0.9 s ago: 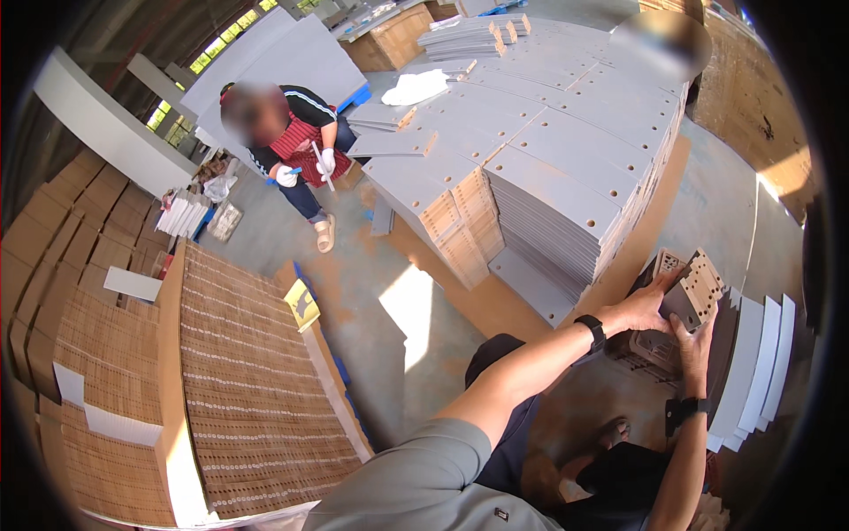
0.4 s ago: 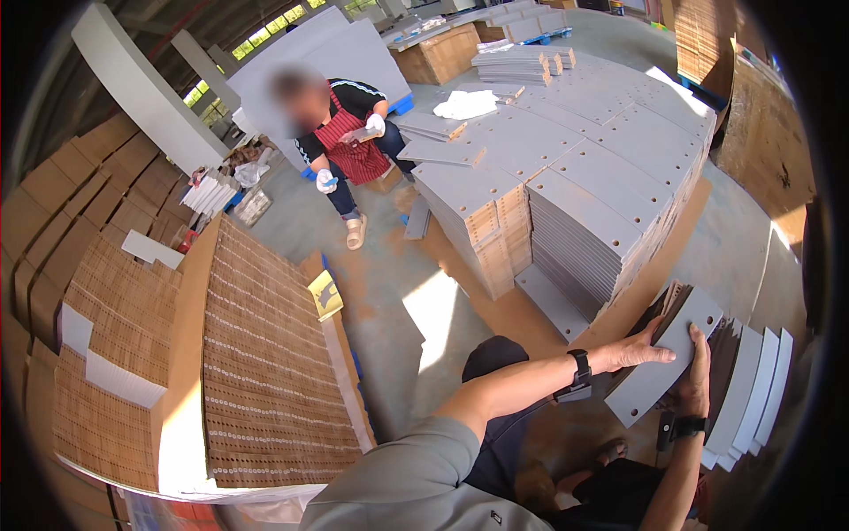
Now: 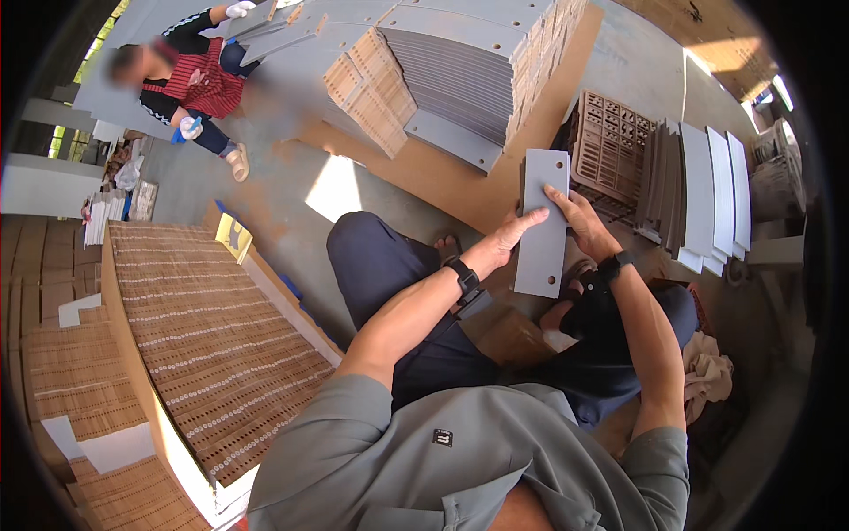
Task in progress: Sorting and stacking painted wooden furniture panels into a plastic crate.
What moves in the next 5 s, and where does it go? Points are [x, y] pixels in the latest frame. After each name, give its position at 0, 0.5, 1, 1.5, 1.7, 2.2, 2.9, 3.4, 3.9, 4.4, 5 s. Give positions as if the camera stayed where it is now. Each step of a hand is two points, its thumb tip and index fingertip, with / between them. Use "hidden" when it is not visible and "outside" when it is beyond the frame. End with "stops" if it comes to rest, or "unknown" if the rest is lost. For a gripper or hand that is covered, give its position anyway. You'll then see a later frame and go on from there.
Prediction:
stack of grey wooden panels: [543, 222] [510, 233] [505, 222] stops
grey wooden panel: hidden hidden [509, 211] [514, 188] [531, 193] [593, 197] [632, 188] [632, 188] [632, 188] [632, 188] hidden
grey wooden panel: hidden hidden hidden hidden hidden [509, 213] [509, 213] [508, 208] [545, 201] [586, 207] [638, 186]
left hand: [546, 212]/[541, 199] [516, 223]/[504, 214] [520, 228]/[484, 195] [521, 204]/[501, 174] [532, 186]/[542, 185] [546, 197]/[546, 195] [560, 225]/[557, 220] [508, 236]/[484, 195] [533, 197]/[541, 196] [563, 234]/[560, 223] [574, 222]/[570, 201]
right hand: [550, 189]/[546, 196] [508, 242]/[521, 229] [499, 233]/[510, 220] [517, 233]/[531, 218] [534, 234]/[546, 213] [571, 243]/[605, 214] [596, 228]/[622, 215] [524, 255]/[533, 246] [538, 237]/[526, 235] [576, 235]/[569, 237] [585, 251]/[576, 249]

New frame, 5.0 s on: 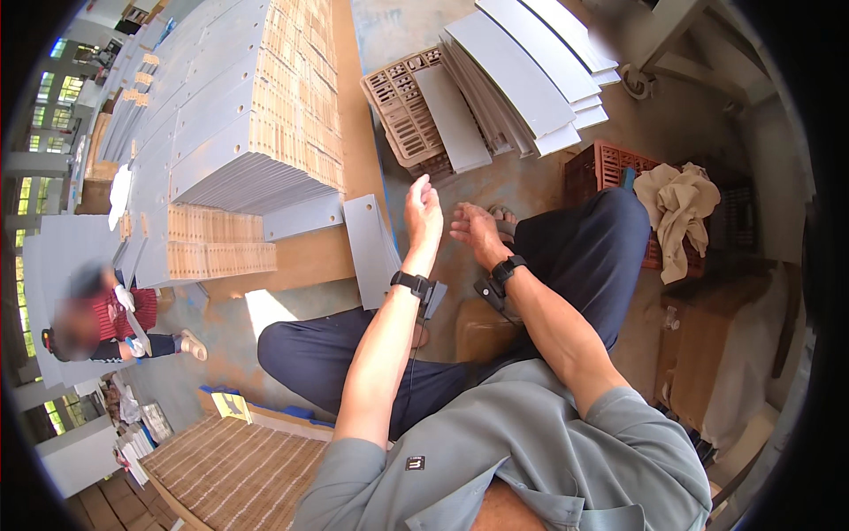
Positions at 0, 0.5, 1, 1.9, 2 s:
grey wooden panel: [370, 250] [369, 239] [405, 187] [457, 115] [457, 115]
left hand: [436, 191]/[421, 177] [390, 252]/[349, 244] [388, 213]/[398, 204] [402, 234]/[357, 230] [399, 248]/[352, 246]
right hand: [470, 203]/[464, 206] [416, 237]/[416, 240] [420, 225]/[422, 226] [450, 222]/[444, 228] [444, 223]/[439, 230]

